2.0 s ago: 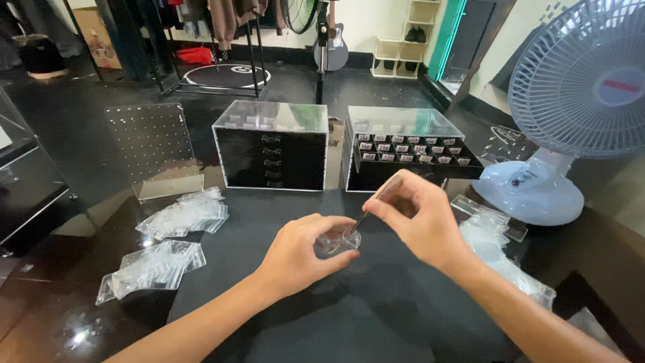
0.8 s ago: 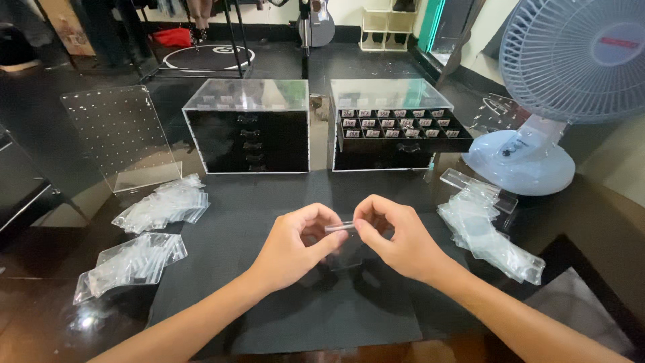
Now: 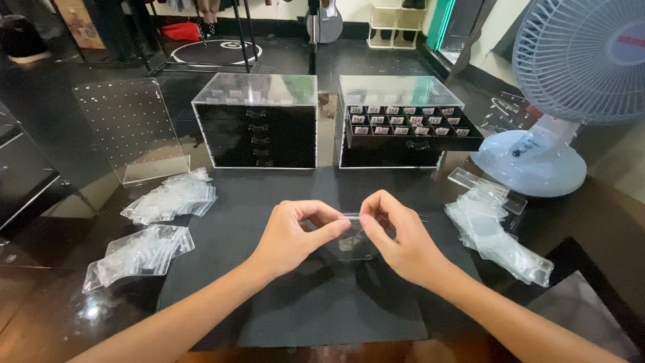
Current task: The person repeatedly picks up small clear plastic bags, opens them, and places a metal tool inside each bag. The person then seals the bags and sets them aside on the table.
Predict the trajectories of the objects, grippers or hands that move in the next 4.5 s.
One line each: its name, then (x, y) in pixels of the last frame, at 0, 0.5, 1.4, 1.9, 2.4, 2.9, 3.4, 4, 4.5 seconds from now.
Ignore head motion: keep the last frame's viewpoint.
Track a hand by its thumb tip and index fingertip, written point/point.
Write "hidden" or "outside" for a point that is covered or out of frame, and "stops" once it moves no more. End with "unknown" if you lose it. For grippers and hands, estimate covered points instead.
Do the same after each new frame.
small clear zip bag: (353, 237) (354, 248) (228, 179) hidden hidden hidden hidden hidden hidden
small clear zip bag: hidden hidden hidden hidden hidden (476, 205) (384, 227) (366, 245) (349, 238)
left hand: (343, 226)/(344, 225) (345, 231)/(346, 239) (229, 164)/(248, 157) (166, 227)/(163, 231) (324, 219)/(318, 220) (335, 247)/(330, 254) (362, 227)/(361, 213) (357, 235)/(355, 236) (359, 246)/(357, 221)
right hand: (364, 218)/(363, 222) (356, 229)/(353, 232) (432, 191)/(445, 200) (484, 229)/(485, 219) (482, 217)/(485, 208) (490, 195)/(482, 207) (401, 218)/(392, 210) (364, 233)/(361, 240) (365, 232)/(362, 226)

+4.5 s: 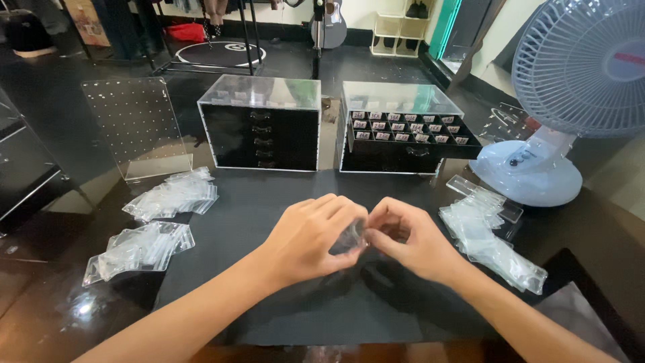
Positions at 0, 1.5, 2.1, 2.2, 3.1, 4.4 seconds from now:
metal tweezers: hidden (458, 122) (464, 120) (466, 120) (390, 185) hidden
small clear zip bag: (350, 239) (346, 230) (344, 229) (344, 229) (343, 222) (363, 240)
left hand: (360, 248)/(359, 223) (355, 240)/(356, 214) (354, 238)/(354, 212) (353, 238)/(354, 211) (355, 236)/(350, 203) (363, 223)/(365, 222)
right hand: (366, 234)/(363, 228) (455, 123)/(457, 121) (466, 118)/(467, 116) (467, 118)/(468, 117) (393, 180)/(388, 175) (367, 221)/(371, 223)

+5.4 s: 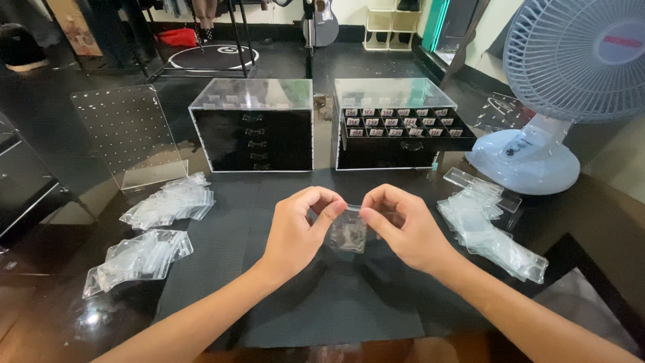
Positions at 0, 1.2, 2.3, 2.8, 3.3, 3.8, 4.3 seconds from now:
small clear zip bag: (349, 229) (322, 206) hidden hidden hidden hidden hidden
small clear zip bag: hidden hidden hidden (468, 213) (372, 240) (361, 229) (359, 240)
left hand: (342, 198)/(342, 210) (319, 177)/(321, 183) (316, 212)/(313, 217) (340, 218)/(323, 224) (362, 220)/(365, 203) (358, 224)/(359, 210) (359, 226)/(351, 226)
right hand: (364, 213)/(361, 214) (427, 208)/(440, 223) (475, 229)/(476, 205) (477, 215)/(477, 210) (379, 230)/(368, 230) (368, 216)/(365, 215) (357, 227)/(356, 235)

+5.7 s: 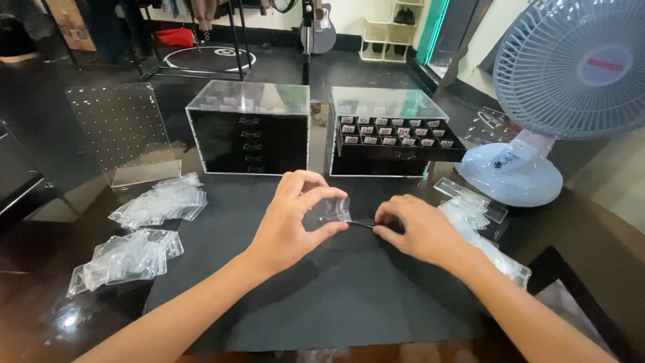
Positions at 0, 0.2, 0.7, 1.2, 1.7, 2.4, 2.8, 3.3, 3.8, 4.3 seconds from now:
metal tweezers: (375, 226) (380, 215) (454, 122) (449, 130) (447, 129) (445, 132) (448, 131) (379, 188) (371, 225) hidden
small clear zip bag: (329, 212) (328, 209) (336, 218) (334, 219) (334, 219) (334, 219) (333, 219) (333, 215) (333, 219) (349, 237)
left hand: (343, 225)/(340, 198) (345, 223)/(342, 192) (353, 232)/(351, 206) (351, 233)/(349, 204) (349, 233)/(346, 202) (347, 234)/(343, 204) (346, 235)/(344, 204) (350, 229)/(343, 199) (350, 221)/(336, 219) (359, 226)/(359, 218)
right hand: (381, 231)/(381, 226) (383, 219)/(382, 218) (453, 123)/(453, 123) (444, 129)/(445, 127) (442, 129)/(443, 128) (443, 133)/(445, 131) (446, 131)/(448, 128) (380, 189)/(381, 187) (372, 232)/(370, 228) (364, 219)/(362, 217)

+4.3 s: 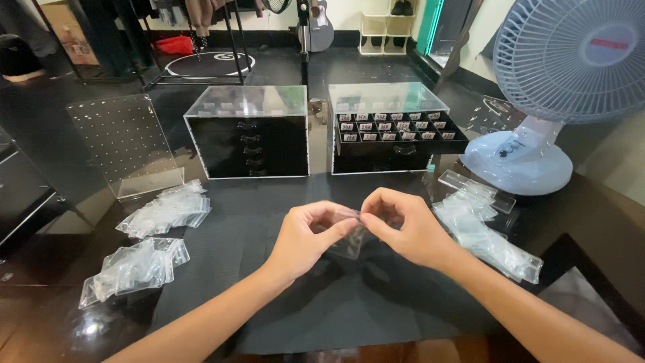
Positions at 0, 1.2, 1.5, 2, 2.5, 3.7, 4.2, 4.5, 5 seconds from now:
small clear zip bag: (349, 236) (339, 232) (231, 205) hidden hidden hidden hidden hidden hidden
small clear zip bag: hidden hidden hidden hidden (471, 209) (362, 241) (358, 244) (351, 239) (342, 237)
left hand: (359, 224)/(358, 217) (342, 207)/(342, 208) (243, 182)/(251, 197) (189, 237)/(199, 221) (335, 235)/(329, 237) (354, 235)/(350, 208) (340, 231)/(341, 230) (345, 234)/(346, 240) (360, 259)/(354, 213)
right hand: (363, 218)/(361, 215) (372, 206)/(384, 222) (470, 215)/(481, 218) (474, 226)/(472, 210) (485, 205)/(492, 212) (372, 216)/(358, 217) (355, 233)/(351, 236) (354, 241)/(354, 242) (352, 240)/(353, 236)

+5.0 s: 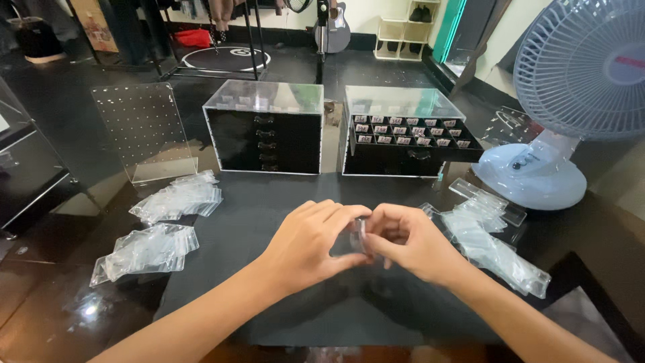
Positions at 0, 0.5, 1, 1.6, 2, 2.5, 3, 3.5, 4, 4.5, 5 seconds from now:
metal tweezers: (395, 238) (395, 238) (401, 231) (467, 124) (458, 132) (468, 126) (417, 167) (377, 271) stops
small clear zip bag: (353, 237) (338, 223) (333, 220) (339, 229) (340, 229) (341, 222) (340, 217) (352, 229) (367, 242) (359, 244) (341, 227)
left hand: (369, 259)/(366, 214) (348, 231)/(349, 207) (345, 227)/(345, 204) (353, 237)/(352, 214) (352, 238)/(351, 215) (356, 234)/(355, 208) (362, 233)/(354, 204) (350, 215)/(350, 209) (359, 231)/(359, 228) (359, 225)/(356, 226) (344, 205)/(344, 204)
right hand: (362, 241)/(362, 237) (395, 229)/(397, 229) (394, 228)/(393, 226) (466, 123)/(471, 123) (453, 132)/(458, 133) (464, 124)/(470, 125) (416, 164)/(416, 161) (368, 239)/(362, 236) (365, 226)/(363, 224) (365, 229)/(362, 226) (391, 206)/(390, 204)

